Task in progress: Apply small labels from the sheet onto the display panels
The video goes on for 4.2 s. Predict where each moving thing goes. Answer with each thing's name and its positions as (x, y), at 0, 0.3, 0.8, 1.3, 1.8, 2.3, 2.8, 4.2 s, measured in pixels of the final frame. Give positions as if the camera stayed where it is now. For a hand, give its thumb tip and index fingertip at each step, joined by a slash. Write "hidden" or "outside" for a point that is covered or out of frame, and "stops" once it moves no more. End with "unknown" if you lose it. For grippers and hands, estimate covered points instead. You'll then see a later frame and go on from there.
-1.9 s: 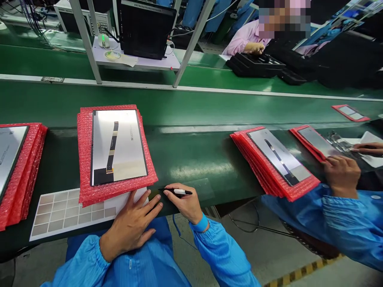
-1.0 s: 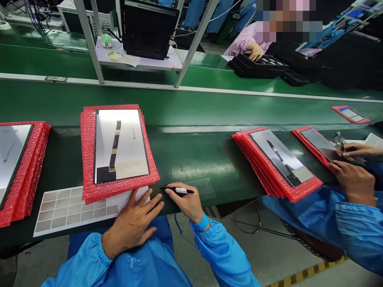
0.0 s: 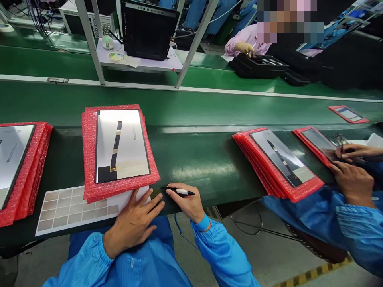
black and white tweezers: (181, 191) (180, 192) (180, 192) (180, 190) (193, 188) (169, 169) (136, 160) (138, 161)
small yellow tape label: (156, 191) (156, 191) (156, 191) (156, 191) (165, 188) (135, 173) (110, 167) (114, 168)
left hand: (155, 222)/(165, 203) (155, 222)/(165, 203) (154, 221)/(165, 203) (154, 219)/(165, 203) (156, 222)/(165, 203) (104, 195)/(110, 188) (92, 195)/(103, 175) (98, 203)/(110, 175)
right hand: (168, 189)/(167, 187) (167, 189)/(166, 189) (167, 189)/(166, 188) (167, 189)/(166, 188) (176, 186)/(179, 187) (149, 168)/(157, 168) (119, 162)/(127, 164) (124, 161)/(130, 163)

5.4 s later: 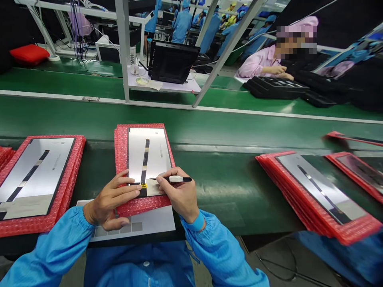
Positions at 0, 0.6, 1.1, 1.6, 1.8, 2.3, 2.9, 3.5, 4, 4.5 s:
black and white tweezers: (172, 179) (172, 178) (172, 179) (214, 214) (190, 219) (162, 225) (161, 224) (164, 227) (161, 231) (191, 211)
small gray square label: hidden hidden hidden hidden hidden (138, 227) (138, 227) (138, 227) (137, 229) (156, 216)
left hand: (129, 222)/(141, 192) (138, 227)/(150, 191) (136, 224)/(148, 192) (119, 241)/(130, 235) (129, 244)/(139, 232) (139, 256)/(146, 231) (140, 255)/(147, 232) (135, 262)/(147, 231) (137, 262)/(147, 232) (122, 256)/(134, 247)
right hand: (157, 176)/(163, 180) (156, 176)/(162, 179) (157, 177)/(163, 179) (194, 205)/(197, 205) (176, 215)/(177, 215) (150, 225)/(151, 225) (149, 224)/(150, 223) (151, 227)/(152, 227) (148, 229)/(149, 231) (173, 213)/(179, 210)

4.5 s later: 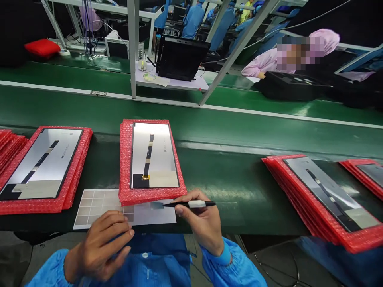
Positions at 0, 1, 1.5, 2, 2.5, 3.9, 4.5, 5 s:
black and white tweezers: (192, 204) (175, 176) stops
small gray square label: (157, 206) (146, 177) stops
left hand: (124, 240)/(135, 233) (132, 200)/(141, 184) (133, 200)/(142, 184) (133, 199)/(142, 184) (133, 199)/(143, 184) (133, 203)/(144, 184) (134, 202)/(144, 184) (136, 208)/(147, 183)
right hand: (174, 204)/(180, 203) (161, 174)/(168, 177) stops

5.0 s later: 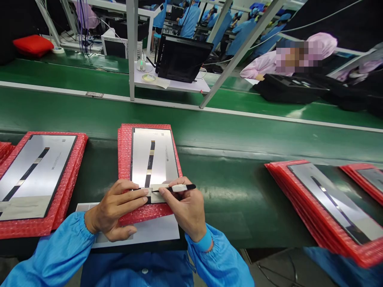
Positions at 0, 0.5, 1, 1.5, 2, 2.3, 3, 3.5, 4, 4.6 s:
black and white tweezers: (176, 188) (180, 186) (182, 186) (184, 187) (200, 185) (232, 191) (212, 166) (213, 166) (224, 171) (191, 165)
left hand: (136, 229)/(148, 200) (144, 241)/(156, 197) (137, 239)/(154, 205) (133, 235)/(144, 201) (146, 238)/(161, 206) (148, 233)/(158, 203) (146, 227)/(156, 201) (150, 229)/(158, 199) (124, 166)/(120, 160) (123, 157)/(123, 158)
right hand: (162, 187)/(169, 190) (165, 183)/(173, 186) (167, 182)/(174, 185) (170, 184)/(176, 186) (192, 181)/(193, 183) (224, 183)/(222, 186) (205, 160)/(206, 164) (205, 160)/(205, 165) (211, 165)/(205, 168) (173, 173)/(177, 170)

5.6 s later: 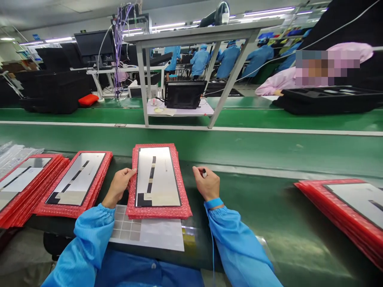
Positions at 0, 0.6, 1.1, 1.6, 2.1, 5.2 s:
black and white tweezers: (204, 173) (205, 174) (206, 173) (205, 173) (205, 173) (245, 244)
display panel on red bubble sleeve: (157, 176) (160, 173) (82, 172) (80, 177) (80, 177) hidden
small gray square label: (148, 196) (150, 192) (62, 190) (59, 195) (60, 194) hidden
left hand: (138, 168)/(135, 176) (147, 169)/(143, 167) (72, 173)/(69, 171) (69, 175)/(65, 174) (66, 175)/(63, 173) unknown
right hand: (193, 166)/(194, 173) (197, 169)/(196, 173) (197, 168)/(197, 173) (196, 169)/(196, 173) (196, 169)/(196, 174) (250, 229)/(225, 229)

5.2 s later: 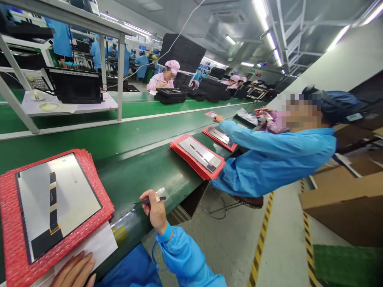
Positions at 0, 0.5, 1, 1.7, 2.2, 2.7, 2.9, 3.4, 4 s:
black and white tweezers: (151, 201) (148, 203) (151, 201) (149, 204) (152, 203) (148, 205) (147, 209) (140, 220) (140, 219)
right hand: (151, 189)/(141, 199) (146, 193)/(139, 202) (150, 189)/(143, 196) (144, 193)/(140, 201) (141, 200)/(141, 201) (138, 202)/(138, 202) (134, 211)/(134, 210) (129, 222)/(128, 221) (129, 223)/(128, 221)

